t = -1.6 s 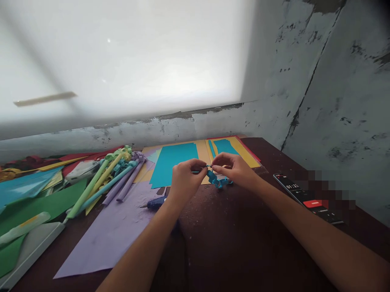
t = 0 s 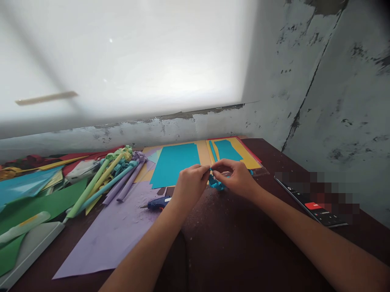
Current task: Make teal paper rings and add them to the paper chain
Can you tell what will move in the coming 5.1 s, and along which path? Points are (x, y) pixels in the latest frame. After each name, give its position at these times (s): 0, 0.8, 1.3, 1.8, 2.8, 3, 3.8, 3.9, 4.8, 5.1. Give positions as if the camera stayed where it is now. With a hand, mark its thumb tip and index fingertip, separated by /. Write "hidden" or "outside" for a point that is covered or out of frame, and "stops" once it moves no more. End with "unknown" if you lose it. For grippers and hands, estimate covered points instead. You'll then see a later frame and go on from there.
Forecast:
left hand: (208, 170)/(211, 172) (208, 173)/(209, 177) (206, 172)/(207, 177) (206, 172)/(211, 171) (206, 171)/(210, 171) (209, 170)/(209, 162) (214, 168)/(213, 168) (214, 168)/(212, 166) (213, 170)/(212, 171) (211, 172)/(213, 171)
right hand: (213, 172)/(211, 171) (214, 172)/(213, 174) (224, 157)/(225, 166) (211, 168)/(216, 176) (212, 170)/(212, 176) (212, 168)/(214, 172) (217, 163)/(215, 166) (217, 163)/(215, 166) (215, 167)/(214, 168) (216, 167)/(213, 166)

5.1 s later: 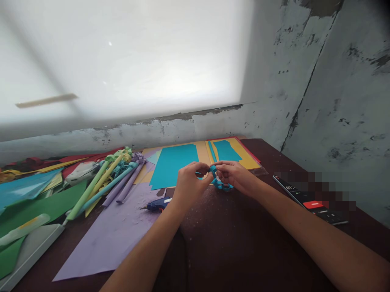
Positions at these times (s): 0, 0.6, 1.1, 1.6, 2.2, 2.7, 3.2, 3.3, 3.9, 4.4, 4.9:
right hand: (215, 168)/(212, 167) (218, 167)/(215, 164) (218, 170)/(218, 173) (220, 174)/(218, 175) (233, 150)/(235, 151) (248, 142)/(251, 143) (215, 164)/(216, 172) (213, 166)/(216, 172) (211, 169)/(213, 176) (215, 164)/(215, 169) (214, 172)/(212, 167)

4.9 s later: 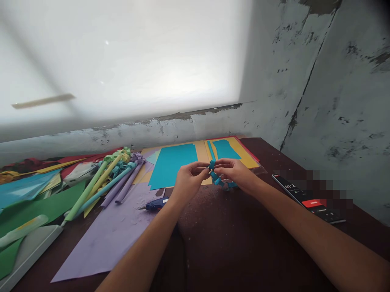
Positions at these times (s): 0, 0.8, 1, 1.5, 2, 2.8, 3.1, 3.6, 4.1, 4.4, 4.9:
teal paper chain: (223, 183) (223, 186) (223, 185) (223, 183) (223, 171) (230, 175) (225, 176) stops
left hand: (213, 170)/(212, 167) (211, 169)/(211, 169) (210, 166)/(204, 163) (201, 171)/(202, 166) (198, 166)/(193, 170) (204, 175)/(197, 186) (208, 173)/(203, 181) (208, 173)/(205, 181) (208, 175)/(205, 181) (207, 180)/(205, 176) (202, 184)/(202, 178)
right hand: (213, 171)/(211, 167) (212, 172)/(211, 165) (214, 172)/(213, 168) (251, 182)/(239, 177) (251, 166)/(248, 162) (252, 158)/(251, 157) (235, 171)/(231, 172) (237, 174)/(232, 175) (235, 177)/(234, 180) (233, 175)/(231, 178) (234, 175)/(232, 174)

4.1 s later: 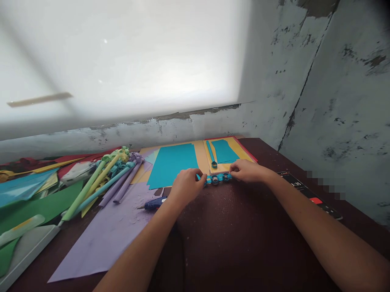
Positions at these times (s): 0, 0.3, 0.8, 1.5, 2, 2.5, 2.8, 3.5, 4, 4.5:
teal paper chain: (222, 177) (222, 176) (222, 176) (226, 175) (227, 173) (231, 174) (234, 172) (238, 166) (236, 167) (242, 166)
left hand: (206, 174)/(204, 181) (206, 180)/(203, 176) (201, 183)/(201, 178) (203, 184)/(204, 175) (206, 178)/(205, 176) (202, 179)/(203, 177) (203, 174)/(205, 176) (207, 168)/(207, 171) (193, 183)/(187, 167) (193, 178)/(189, 169)
right hand: (233, 177)/(233, 180) (232, 175)/(230, 178) (233, 175)/(231, 174) (254, 173)/(248, 166) (257, 170)/(251, 164) (265, 171)/(254, 164) (267, 167)/(255, 162) (265, 166)/(259, 159) (241, 157)/(235, 155) (226, 164)/(223, 165)

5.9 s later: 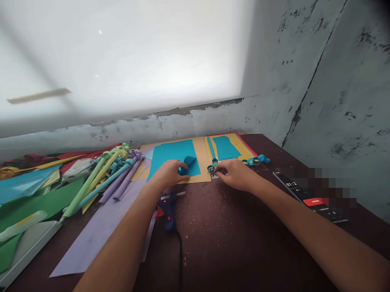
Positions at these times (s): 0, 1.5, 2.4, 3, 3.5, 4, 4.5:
teal paper chain: (243, 164) (243, 164) (243, 164) (243, 164) (243, 164) (235, 164) (232, 165)
large teal paper sheet: (174, 157) (172, 155) (180, 156) (183, 149) (205, 156) (195, 146) (186, 136)
left hand: (188, 176)/(188, 171) (183, 171)/(182, 166) (181, 162)/(179, 161) (187, 152)/(186, 137) (208, 174)/(216, 159) (181, 152)/(184, 153) (169, 146)/(172, 151)
right hand: (218, 173)/(214, 175) (218, 175)/(214, 178) (220, 172)/(217, 174) (225, 161)/(220, 143) (227, 163)/(221, 161) (258, 163)/(255, 157) (245, 150)/(238, 149)

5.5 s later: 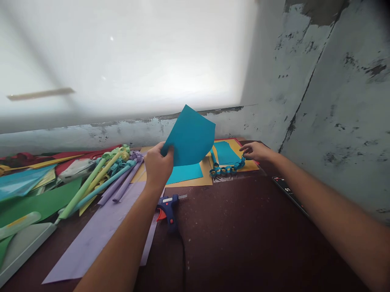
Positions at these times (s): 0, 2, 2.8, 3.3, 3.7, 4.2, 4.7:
large teal paper sheet: (190, 138) (190, 134) (244, 169) (256, 177) (267, 188) (268, 204) (265, 200)
left hand: (172, 147)/(174, 152) (171, 145)/(169, 141) (206, 165)/(203, 162) (208, 183)/(212, 176) (222, 204)/(226, 207) (230, 205)/(227, 211) (226, 195)/(221, 197)
right hand: (245, 156)/(239, 152) (264, 144)/(267, 137) (280, 167)/(279, 160) (297, 174)/(295, 166) (291, 173)/(284, 160) (295, 186)/(295, 185) (258, 229)/(246, 214)

